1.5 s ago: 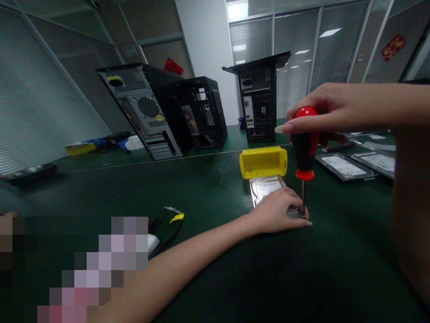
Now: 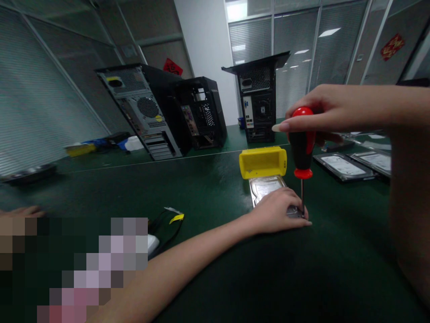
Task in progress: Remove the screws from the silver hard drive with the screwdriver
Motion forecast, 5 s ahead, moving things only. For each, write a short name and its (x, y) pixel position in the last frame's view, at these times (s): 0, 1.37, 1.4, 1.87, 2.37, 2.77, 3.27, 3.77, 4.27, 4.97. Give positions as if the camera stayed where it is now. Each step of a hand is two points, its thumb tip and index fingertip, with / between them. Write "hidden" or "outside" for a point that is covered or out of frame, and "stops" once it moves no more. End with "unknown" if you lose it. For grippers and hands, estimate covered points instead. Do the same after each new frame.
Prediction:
right hand: (287, 133)/(295, 142) (287, 132)/(297, 142) (287, 133)/(297, 142) (292, 115)/(292, 136) (284, 128)/(280, 137) (289, 127)/(287, 132) (287, 126)/(290, 132) (289, 123)/(300, 135) (288, 126)/(299, 137) (286, 125)/(296, 136)

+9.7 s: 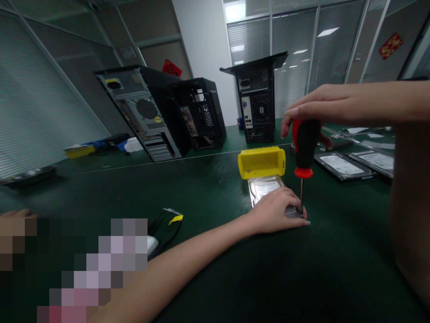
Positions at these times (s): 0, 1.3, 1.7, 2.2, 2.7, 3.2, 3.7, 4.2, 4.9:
right hand: (288, 119)/(284, 130) (286, 124)/(303, 140) (284, 123)/(307, 140) (283, 123)/(307, 141) (283, 125)/(291, 135) (282, 122)/(281, 130) (282, 127)/(275, 132) (282, 128)/(285, 133) (286, 132)/(292, 135)

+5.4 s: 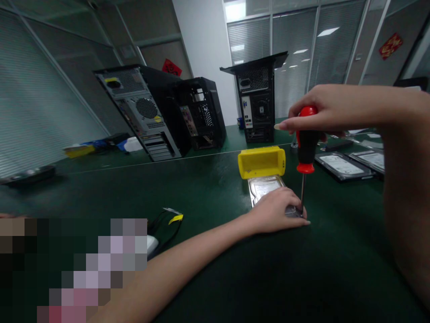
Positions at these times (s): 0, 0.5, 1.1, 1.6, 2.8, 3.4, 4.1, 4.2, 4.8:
red and black screwdriver: (306, 152) (306, 152) (305, 151) (304, 151) (304, 151) (304, 151) (310, 122) (305, 128) (337, 126)
right hand: (284, 132)/(294, 135) (283, 131)/(292, 134) (286, 132)/(289, 133) (284, 134)/(287, 133) (286, 134)/(285, 130) (287, 136)/(286, 131) (317, 113)/(306, 105) (308, 120)/(297, 113) (336, 104)/(322, 97)

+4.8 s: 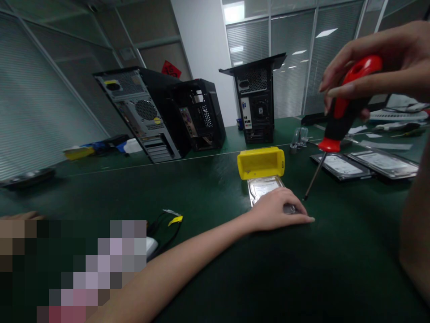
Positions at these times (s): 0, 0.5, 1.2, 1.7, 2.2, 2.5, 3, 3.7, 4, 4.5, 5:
red and black screwdriver: (338, 124) (328, 133) (325, 134) (321, 137) (314, 145) (312, 147) (309, 148) (308, 151) (310, 151) (310, 152) (313, 153)
left hand: (312, 224)/(309, 218) (313, 213)/(309, 208) (312, 213)/(309, 210) (310, 213)/(304, 210) (314, 214)/(315, 205) (313, 210)/(314, 207) (312, 210)/(313, 209) (313, 210)/(311, 212) (314, 211)/(312, 212) (313, 214)/(312, 212) (310, 226)/(316, 219)
right hand: (336, 101)/(322, 95) (322, 116)/(304, 110) (320, 116)/(302, 109) (316, 119)/(298, 114) (306, 129)/(289, 124) (305, 130)/(287, 124) (301, 135)/(284, 128) (304, 141)/(284, 133) (305, 144)/(289, 136) (306, 144)/(286, 135) (313, 144)/(289, 135)

